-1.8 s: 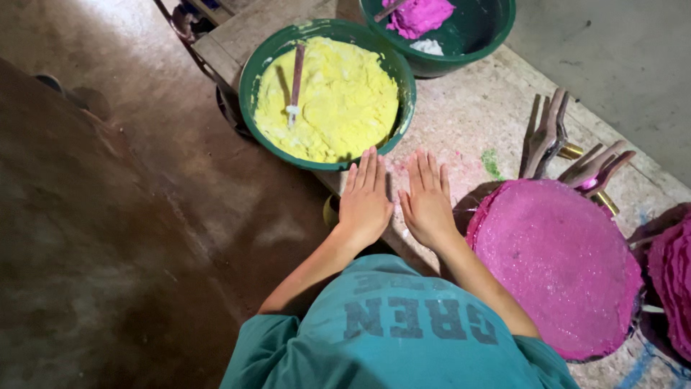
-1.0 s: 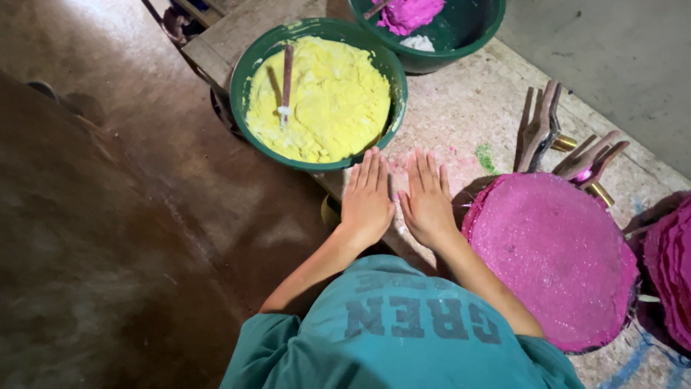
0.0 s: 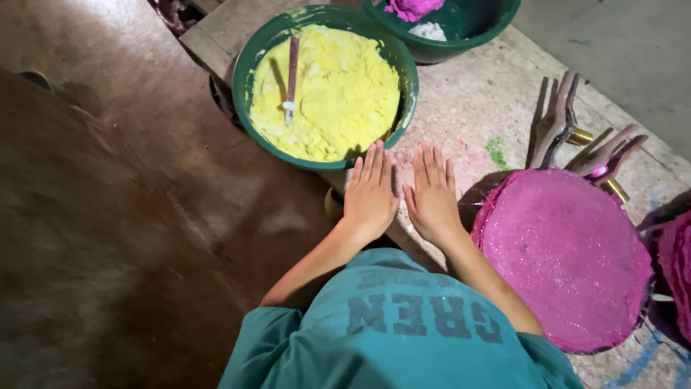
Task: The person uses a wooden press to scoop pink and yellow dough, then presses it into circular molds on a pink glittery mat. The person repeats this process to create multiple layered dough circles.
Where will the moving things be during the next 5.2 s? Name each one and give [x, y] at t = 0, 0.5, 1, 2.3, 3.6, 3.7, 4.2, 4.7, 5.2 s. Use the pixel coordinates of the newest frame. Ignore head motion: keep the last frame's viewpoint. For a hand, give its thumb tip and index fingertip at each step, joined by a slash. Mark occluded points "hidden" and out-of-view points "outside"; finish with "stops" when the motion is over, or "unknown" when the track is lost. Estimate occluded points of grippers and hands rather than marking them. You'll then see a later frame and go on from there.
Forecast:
stack of dark pink mats: [677, 270] [677, 270] [677, 270] outside outside outside [577, 50] outside outside
left hand: [395, 196]/[387, 152] [397, 195]/[388, 150] [415, 207]/[425, 173] [452, 246]/[449, 208] [449, 246]/[445, 211] [450, 247]/[444, 211] [392, 217]/[397, 192] [237, 146]/[243, 125] [236, 144]/[238, 122]
right hand: [404, 187]/[419, 151] [407, 185]/[421, 149] [465, 214]/[495, 189] outside outside unknown

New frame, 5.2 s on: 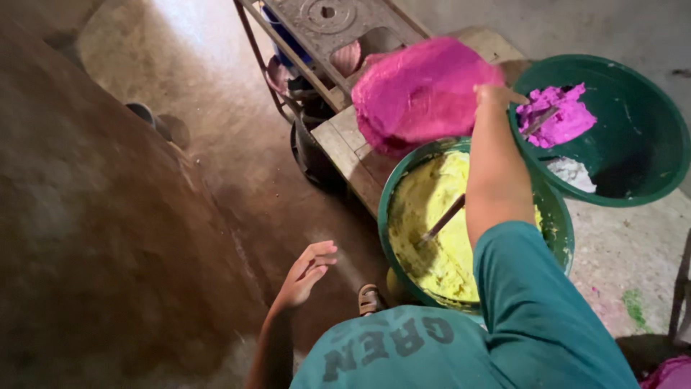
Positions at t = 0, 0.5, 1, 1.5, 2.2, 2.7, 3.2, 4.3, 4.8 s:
stack of dark pink mats: [423, 95] [411, 86] stops
round tray with pink glittery mat: [669, 376] [669, 376] [669, 376] outside outside outside outside outside [674, 377]
pink-stained wooden press: hidden hidden hidden hidden outside outside [571, 378] [517, 239] [463, 263]
left hand: [324, 270]/[331, 246] [387, 269]/[394, 252] [545, 382]/[546, 353] outside/[549, 358] [474, 372]/[471, 354] outside/[578, 376] outside [580, 323]/[580, 297] [542, 334]/[544, 313]
right hand: [493, 43]/[516, 54] [539, 118]/[548, 74] outside outside outside outside outside outside outside

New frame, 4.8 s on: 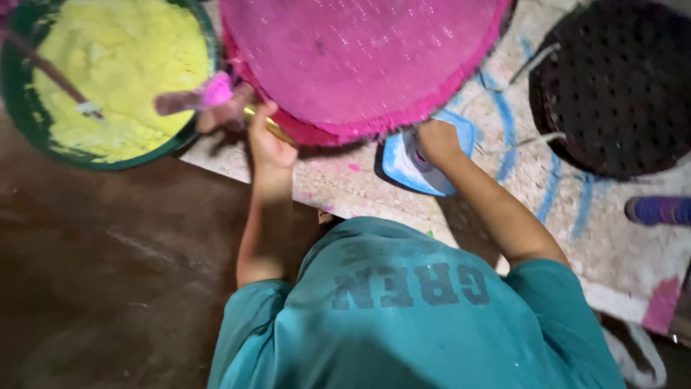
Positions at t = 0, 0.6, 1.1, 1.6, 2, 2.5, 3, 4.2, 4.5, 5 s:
round tray with pink glittery mat: [362, 52] [376, 41] [423, 130] [434, 137] [434, 137] [417, 159] [427, 136] [341, 103] stops
pink-stained wooden press: [214, 99] [247, 123] [321, 145] [318, 150] [293, 133] [537, 164] [557, 183] [420, 90] [370, 106] [432, 78]
white ring mold: hidden hidden [582, 119] [418, 148] [398, 169] [398, 169] [398, 169] [398, 169] [398, 169] [338, 128]
left hand: [274, 106]/[275, 85] [287, 130]/[274, 108] [344, 150]/[341, 135] [334, 158]/[329, 148] [297, 161]/[286, 143] [345, 173]/[354, 166] [361, 148]/[372, 142] [287, 115]/[262, 85] [243, 32]/[302, 22] [326, 118]/[319, 107]
right hand: [417, 137]/[415, 130] [479, 117]/[486, 118] [592, 125]/[597, 121] [428, 136]/[431, 129] [338, 196]/[328, 179] [473, 212]/[499, 193] [486, 203]/[511, 183] [444, 146]/[424, 152] [424, 120]/[411, 158] [458, 99]/[431, 130]

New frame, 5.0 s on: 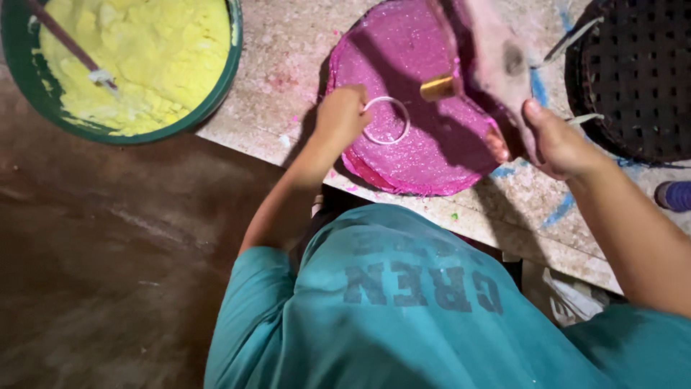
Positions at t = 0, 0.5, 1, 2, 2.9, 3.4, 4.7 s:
pink-stained wooden press: [497, 70] [419, 87] [403, 84] [410, 73] [482, 55] [494, 49] outside
white ring mold: [384, 120] [387, 118] [387, 118] [387, 118] [382, 128] [388, 74] hidden
left hand: [373, 110]/[365, 98] [304, 25]/[339, 33] [301, 36]/[326, 48] [313, 23]/[336, 36] [388, 153]/[365, 86] [409, 108]/[388, 14] outside
right hand: [526, 93]/[489, 125] [460, 83]/[458, 129] [437, 90]/[456, 129] [442, 81]/[456, 97] [508, 90]/[480, 108] [499, 117]/[483, 116] outside

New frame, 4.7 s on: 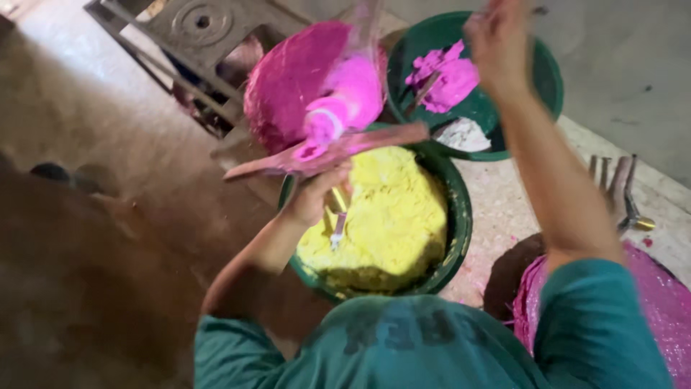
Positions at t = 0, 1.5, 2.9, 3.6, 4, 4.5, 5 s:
pink-stained wooden press: [329, 135] [374, 44] [318, 115] [366, 158] [333, 160] [341, 166] [326, 141]
wooden spatula with pink dough: [422, 93] [482, 114] [402, 183] [407, 162] [409, 177] [413, 178] [435, 172]
left hand: [342, 172]/[350, 166] [388, 72]/[385, 74] [330, 118]/[323, 101] [382, 178]/[368, 134] [353, 181]/[353, 163] [353, 185]/[345, 150] [350, 161]/[350, 136]
right hand: [470, 28]/[474, 30] [497, 133]/[481, 121] [426, 203]/[410, 176] [425, 180]/[417, 167] [469, 189]/[447, 176] [490, 202]/[472, 186] [470, 199]/[456, 180]

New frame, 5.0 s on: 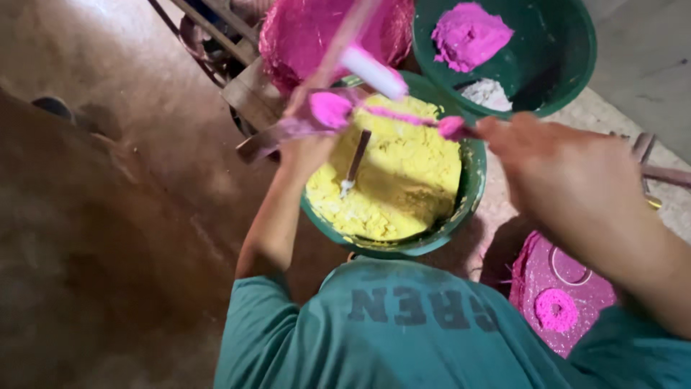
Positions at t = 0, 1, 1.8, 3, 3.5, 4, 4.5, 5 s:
pink-stained wooden press: [329, 97] [292, 70] [484, 240] outside outside [672, 341] [643, 326] [628, 312]
white ring mold: [570, 265] [570, 265] [570, 265] [570, 265] [632, 342] [600, 329] stops
wooden spatula with pink dough: [437, 124] [484, 91] [616, 127] hidden hidden hidden hidden hidden
left hand: [353, 120]/[353, 93] [320, 98]/[318, 95] [473, 255]/[488, 230] [525, 299]/[548, 287] [600, 322]/[617, 304] [616, 244]/[642, 256] [587, 242]/[602, 247] [582, 221]/[596, 233]
right hand: [472, 151]/[459, 131] [492, 116]/[486, 101] [561, 289]/[611, 272] outside outside outside [680, 360]/outside [653, 346]/[629, 363]

